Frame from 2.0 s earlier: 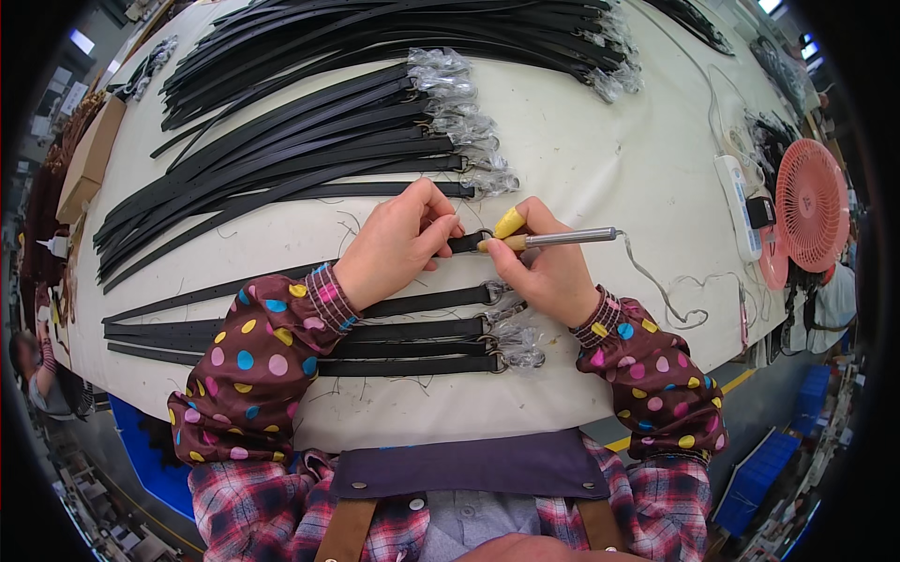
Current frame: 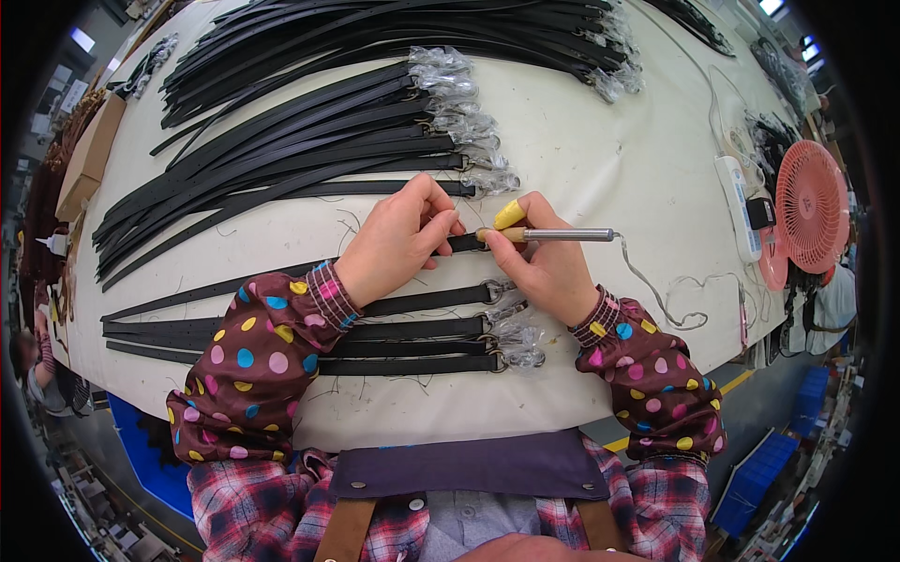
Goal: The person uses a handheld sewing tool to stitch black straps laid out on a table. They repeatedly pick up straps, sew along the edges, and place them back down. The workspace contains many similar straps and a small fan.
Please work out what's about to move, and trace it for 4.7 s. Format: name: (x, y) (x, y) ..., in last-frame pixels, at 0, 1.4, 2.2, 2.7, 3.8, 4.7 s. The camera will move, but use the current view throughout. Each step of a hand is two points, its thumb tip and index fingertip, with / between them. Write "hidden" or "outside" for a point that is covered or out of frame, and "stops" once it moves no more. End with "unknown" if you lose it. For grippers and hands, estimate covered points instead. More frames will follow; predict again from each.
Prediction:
corded metal pen-like heating tool: (548, 235) (535, 253) (542, 254) (543, 258) (563, 247) (556, 247)
black strap with metal clasp: (288, 273) (280, 273) (294, 267) (285, 273) (300, 291) (299, 291)
right hand: (485, 236)/(504, 228) (509, 247)/(512, 227) (520, 248)/(520, 229) (526, 249)/(519, 242) (502, 253)/(514, 241) (496, 254)/(511, 242)

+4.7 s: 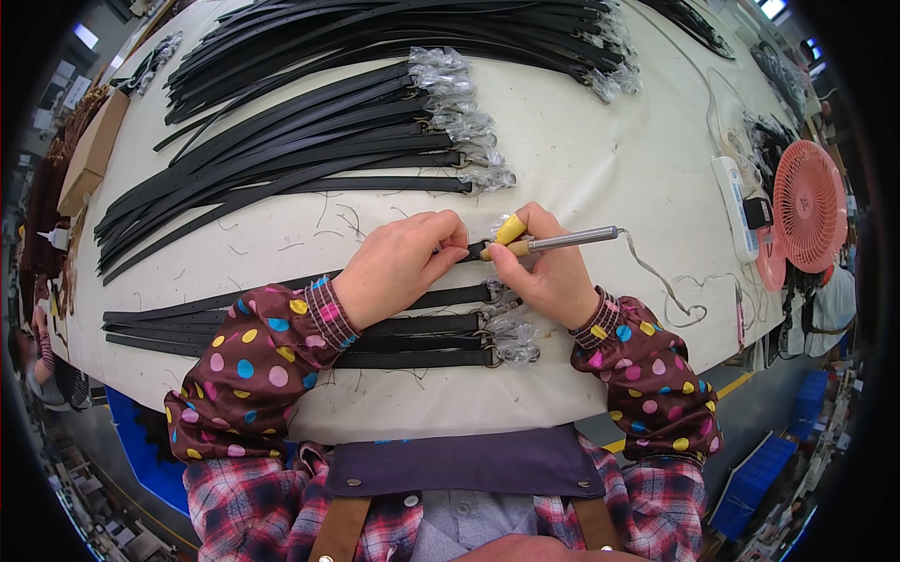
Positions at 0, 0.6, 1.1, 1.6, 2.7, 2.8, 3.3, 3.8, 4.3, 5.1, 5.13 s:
corded metal pen-like heating tool: (551, 243) (548, 243) (553, 235) (552, 235) (548, 231) (548, 232) (548, 231) (554, 233) (535, 257) stops
left hand: (463, 255)/(452, 244) (460, 252)/(453, 242) (462, 246)/(453, 240) (457, 246)/(445, 242) (460, 233)/(448, 235) (461, 235)/(449, 235) (461, 236)/(452, 236) (460, 232)/(449, 223) (463, 268)/(445, 246) (423, 303)/(457, 265) (424, 302)/(458, 264)

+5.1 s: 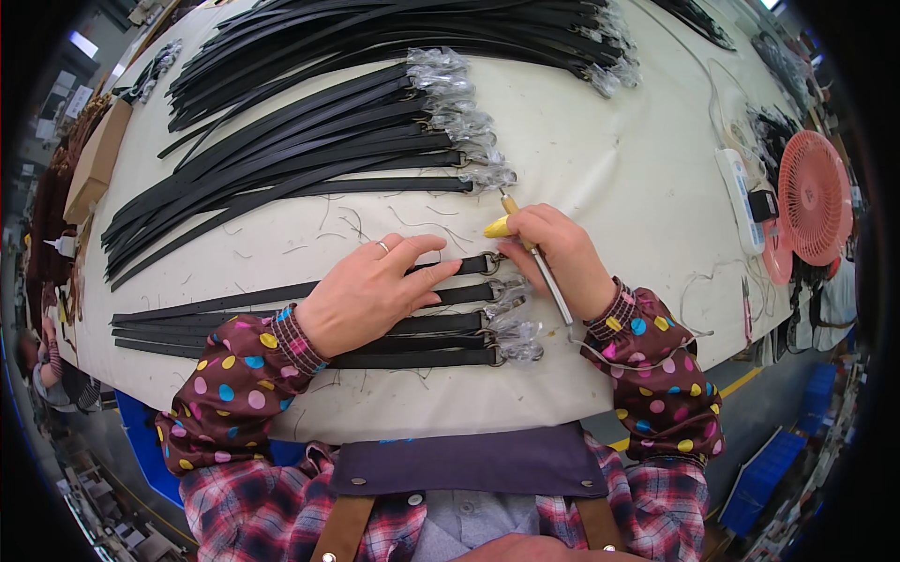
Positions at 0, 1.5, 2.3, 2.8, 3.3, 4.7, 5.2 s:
corded metal pen-like heating tool: (536, 257) (533, 184) (535, 188) (537, 234) (530, 248) (540, 226) (539, 227)
black strap with metal clasp: (298, 291) (215, 309) stops
black strap with metal clasp: hidden (268, 179) (292, 254) (281, 292) (294, 298) stops
left hand: (427, 302)/(459, 263) (353, 169)/(355, 156) (410, 214)/(425, 194) (409, 260)/(408, 245) (449, 263)/(453, 239) (449, 233)/(438, 235) unknown
right hand: (505, 244)/(506, 231) (507, 183)/(512, 154) (510, 181)/(516, 153) (499, 238)/(500, 208) (499, 244)/(495, 225) (470, 243)/(494, 232) (468, 245)/(494, 233)

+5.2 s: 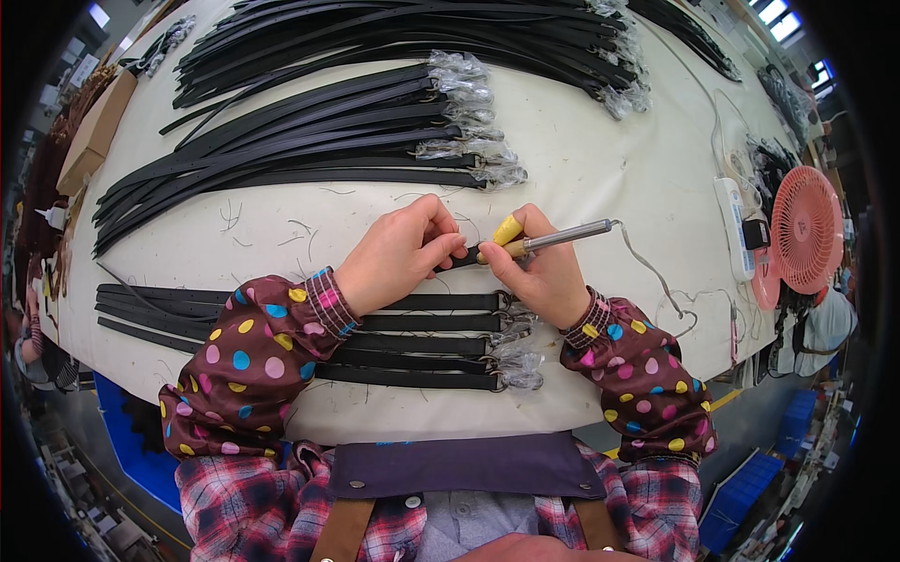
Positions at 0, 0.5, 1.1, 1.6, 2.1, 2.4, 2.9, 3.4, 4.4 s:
corded metal pen-like heating tool: (548, 240) (547, 240) (548, 237) (545, 237) (551, 256) (533, 268) (536, 263) (558, 265) (556, 256)
black strap with metal clasp: (298, 295) (299, 296) (299, 297) (298, 296) (298, 292) (298, 291) (293, 273) stops
right hand: (478, 252)/(504, 242) (478, 251)/(503, 241) (481, 243)/(501, 235) (477, 244)/(499, 236) (496, 245)/(501, 228) (501, 264)/(499, 246) (498, 255)/(503, 234) (512, 254)/(509, 226) (493, 265)/(510, 251)

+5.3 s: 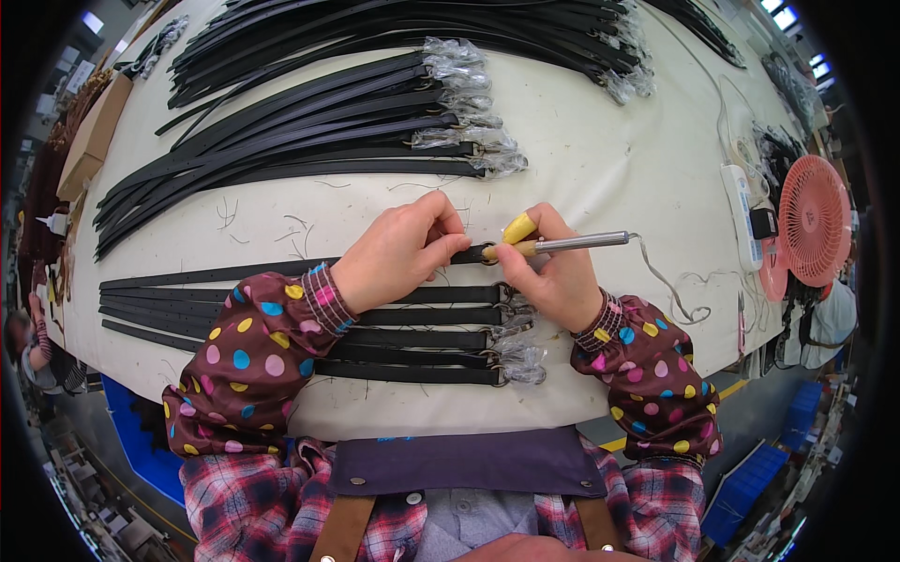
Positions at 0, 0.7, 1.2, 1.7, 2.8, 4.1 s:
corded metal pen-like heating tool: (558, 244) (557, 241) (556, 241) (556, 241) (571, 233) (553, 186)
left hand: (464, 244)/(450, 238) (463, 232)/(450, 229) (463, 231)/(450, 229) (462, 227)/(446, 226) (507, 484)/(532, 500) (352, 140)/(353, 130)
right hand: (493, 252)/(512, 238) (493, 245)/(510, 234) (493, 245)/(509, 232) (495, 245)/(511, 234) (534, 213)/(530, 197) (525, 184)/(529, 155)

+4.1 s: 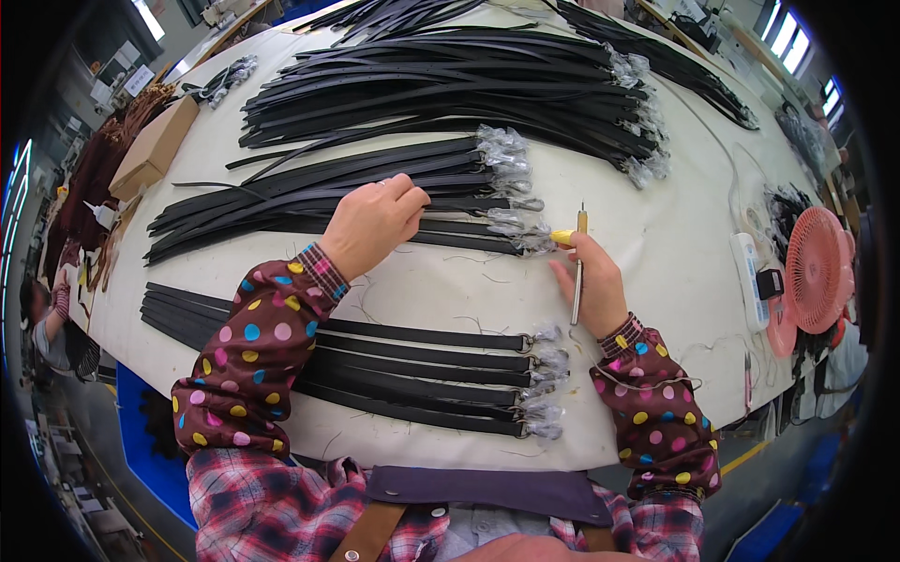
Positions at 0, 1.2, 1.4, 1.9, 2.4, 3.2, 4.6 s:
corded metal pen-like heating tool: (579, 264) (558, 313) (560, 316) (565, 310) (577, 304) stops
black strap with metal clasp: (337, 211) (353, 298) (353, 303) (351, 309) (358, 311) (353, 311) (348, 311)
left hand: (416, 213)/(419, 205) (249, 268)/(239, 268) (211, 276)/(199, 266) (207, 299)/(196, 281) (508, 325)/(501, 293) (502, 296)/(491, 295) (503, 298)/(493, 294)
right hand: (557, 263)/(562, 238) (535, 301)/(540, 294) (537, 302)/(543, 295) (539, 300)/(546, 291) (556, 285)/(552, 267) (525, 308)/(542, 302) (526, 306)/(542, 300)

